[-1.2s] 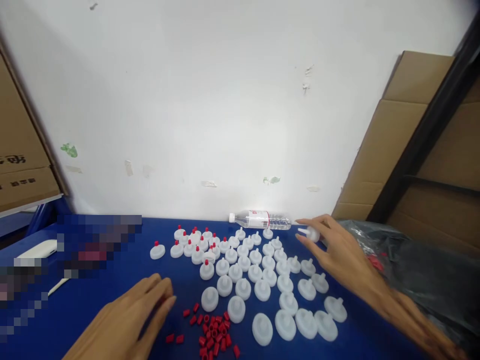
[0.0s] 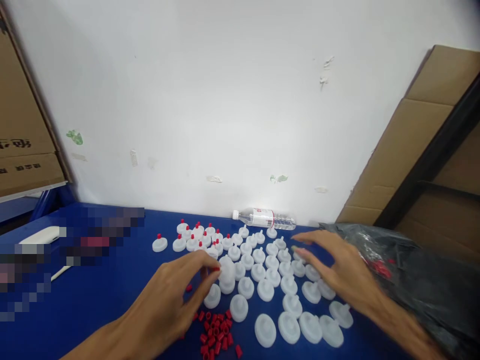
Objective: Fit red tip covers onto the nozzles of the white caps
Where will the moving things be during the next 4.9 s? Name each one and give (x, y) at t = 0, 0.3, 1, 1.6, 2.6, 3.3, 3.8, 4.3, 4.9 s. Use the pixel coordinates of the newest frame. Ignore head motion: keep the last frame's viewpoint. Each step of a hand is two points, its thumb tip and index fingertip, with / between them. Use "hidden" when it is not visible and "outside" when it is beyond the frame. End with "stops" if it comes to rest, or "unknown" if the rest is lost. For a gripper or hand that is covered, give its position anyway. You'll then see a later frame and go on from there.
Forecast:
white nozzle cap: (227, 271) (243, 323) (286, 252) (324, 246) (311, 258) (311, 258) (311, 258) hidden hidden
white nozzle cap: (211, 253) (211, 253) (211, 253) (211, 253) (215, 266) (234, 302) (306, 224) hidden hidden
white nozzle cap: (199, 252) (199, 252) (199, 252) (199, 252) (199, 252) (199, 252) (199, 252) (199, 252) (222, 305)
red tip cover: (219, 270) (229, 324) hidden hidden hidden hidden hidden hidden hidden
left hand: (217, 272)/(218, 276) (220, 316)/(231, 323) (192, 250)/(183, 284) (196, 272)/(201, 268) (201, 264)/(206, 265) (218, 300)/(215, 322) (195, 257)/(196, 268) (195, 247)/(202, 242) (207, 298)/(205, 319)
right hand: (297, 250)/(292, 239) (232, 326)/(225, 295) (296, 256)/(278, 240) (318, 245)/(320, 246) (261, 277)/(251, 260) (217, 320)/(221, 289) (303, 222)/(304, 219) (297, 230)/(294, 236) (219, 307)/(214, 291)

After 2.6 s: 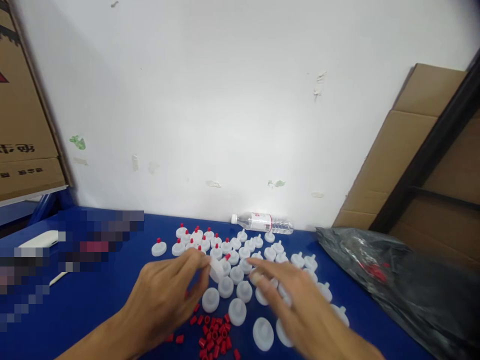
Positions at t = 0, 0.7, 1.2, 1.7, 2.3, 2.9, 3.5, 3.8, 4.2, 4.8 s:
white nozzle cap: (216, 269) (235, 304) (304, 229) hidden hidden hidden hidden hidden hidden hidden
white nozzle cap: (200, 256) (200, 256) (200, 256) (200, 256) (221, 306) (299, 236) hidden hidden hidden hidden
white nozzle cap: (192, 248) (192, 248) (192, 248) (192, 248) (192, 248) (192, 248) (195, 256) (233, 306) (265, 263) (315, 246)
red tip cover: (192, 240) (192, 240) (192, 240) (192, 240) (192, 240) (192, 240) (193, 249) (219, 307) hidden hidden
red tip cover: (158, 240) (158, 240) (158, 240) (158, 240) (158, 240) (158, 240) (158, 240) (158, 240) (158, 240) (175, 249)
left hand: (203, 267)/(207, 268) (219, 302)/(217, 324) (197, 261)/(197, 272) (196, 251)/(203, 246) (209, 300)/(207, 321) (189, 259)/(190, 267) (194, 252)/(192, 256) (220, 302)/(216, 311) (198, 268)/(191, 297) (177, 239)/(174, 238)
right hand: (261, 280)/(251, 264) (219, 321)/(223, 291) (301, 227)/(302, 224) (296, 235)/(293, 240) (221, 308)/(216, 293) (298, 232)/(298, 233) (296, 230)/(290, 234) (233, 316)/(234, 275) (267, 267)/(263, 248) (308, 242)/(308, 242)

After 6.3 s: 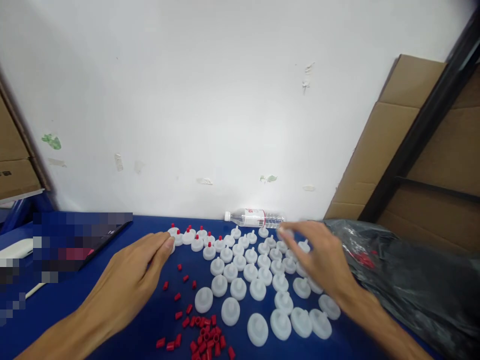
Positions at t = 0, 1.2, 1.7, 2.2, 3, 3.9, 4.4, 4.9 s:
white nozzle cap: hidden (182, 244) (218, 332) (266, 254) hidden hidden hidden hidden
white nozzle cap: (178, 239) (178, 239) (178, 239) (178, 239) (179, 244) (211, 295) (230, 312) (286, 250)
left hand: (176, 247)/(172, 261) (179, 249)/(176, 252) unknown
right hand: (284, 237)/(281, 233) (302, 219)/(299, 220) outside/(212, 314) (274, 254)/(263, 249) (309, 226)/(310, 234) (220, 337)/(230, 295) (217, 337)/(219, 296) (283, 250)/(285, 249)

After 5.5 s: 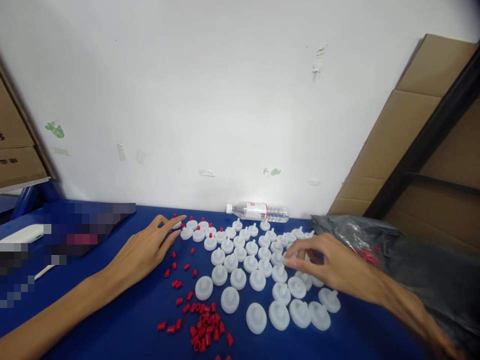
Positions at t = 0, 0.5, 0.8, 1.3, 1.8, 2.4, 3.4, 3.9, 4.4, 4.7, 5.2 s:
white nozzle cap: (186, 233) (224, 277) (230, 298) (264, 276) (264, 294) (263, 293) hidden hidden hidden hidden hidden
white nozzle cap: (199, 235) (199, 235) (199, 235) (199, 235) (200, 235) (215, 250) (249, 289) hidden hidden hidden hidden
white nozzle cap: (211, 243) (211, 243) (211, 243) (211, 243) (211, 243) (211, 243) (211, 243) (238, 254) (275, 248) (277, 266) hidden
red tip cover: (182, 226) (210, 279) hidden hidden hidden hidden hidden hidden hidden hidden hidden
red tip cover: (198, 228) (198, 228) (198, 228) (198, 228) (199, 228) (206, 249) hidden hidden hidden hidden hidden
red tip cover: (211, 235) (211, 235) (211, 235) (211, 235) (211, 235) (211, 235) (211, 235) (225, 249) hidden hidden hidden
left hand: (179, 231)/(184, 218) (210, 277)/(207, 283) (211, 299)/(219, 318) (187, 255)/(185, 264) (199, 230)/(203, 225) (211, 253)/(210, 255) (202, 239)/(207, 234) (233, 249)/(223, 259) unknown
right hand: (286, 263)/(288, 268) (224, 317)/(226, 266) (222, 308)/(220, 288) (262, 279)/(262, 277) (264, 293)/(261, 295) (257, 274)/(254, 249) (249, 294)/(245, 286) (247, 285)/(248, 245) (271, 255)/(266, 244) (272, 272)/(271, 266) (270, 258)/(263, 244)

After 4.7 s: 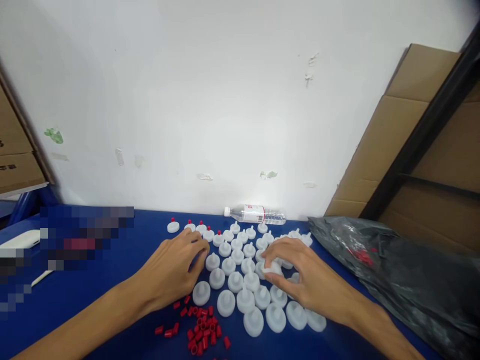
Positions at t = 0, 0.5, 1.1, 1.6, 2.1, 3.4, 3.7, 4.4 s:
white nozzle cap: (209, 236) (212, 234) (246, 239) (286, 245) (294, 265) hidden hidden hidden
white nozzle cap: (218, 240) (218, 240) (218, 240) (218, 240) (218, 240) (286, 247) (288, 252) hidden
left hand: (205, 250)/(206, 257) (217, 226)/(213, 233) (252, 255)/(244, 280) (237, 227)/(220, 254) (209, 232)/(208, 239) (239, 227)/(224, 252) (209, 234)/(210, 240) (195, 223)/(196, 226)
right hand: (268, 274)/(267, 269) (266, 260)/(259, 247) (258, 270)/(253, 258) (281, 247)/(278, 235) (288, 259)/(289, 259) (283, 249)/(277, 247) (285, 251)/(284, 250) (281, 253)/(277, 257)

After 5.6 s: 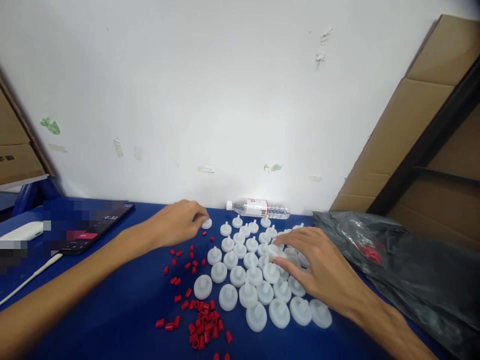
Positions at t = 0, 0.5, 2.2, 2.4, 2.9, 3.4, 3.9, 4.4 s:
white nozzle cap: hidden (188, 218) (269, 263) (269, 266) hidden hidden hidden hidden
white nozzle cap: (206, 223) (206, 223) (206, 223) (207, 223) (242, 230) (293, 239) hidden hidden
red tip cover: (204, 215) (204, 215) hidden hidden (230, 221) hidden hidden hidden
left hand: (201, 212)/(200, 214) (195, 209)/(182, 221) (207, 211)/(186, 224) (207, 222)/(206, 229) (242, 222)/(232, 231) (207, 200)/(189, 225) (187, 228)/(192, 229) (162, 222)/(165, 213)
right hand: (276, 256)/(274, 247) (277, 254)/(270, 244) (268, 267)/(262, 252) (266, 275)/(259, 259) (259, 276)/(266, 226) (288, 245)/(284, 231) (285, 245)/(279, 235) (322, 223)/(326, 237)

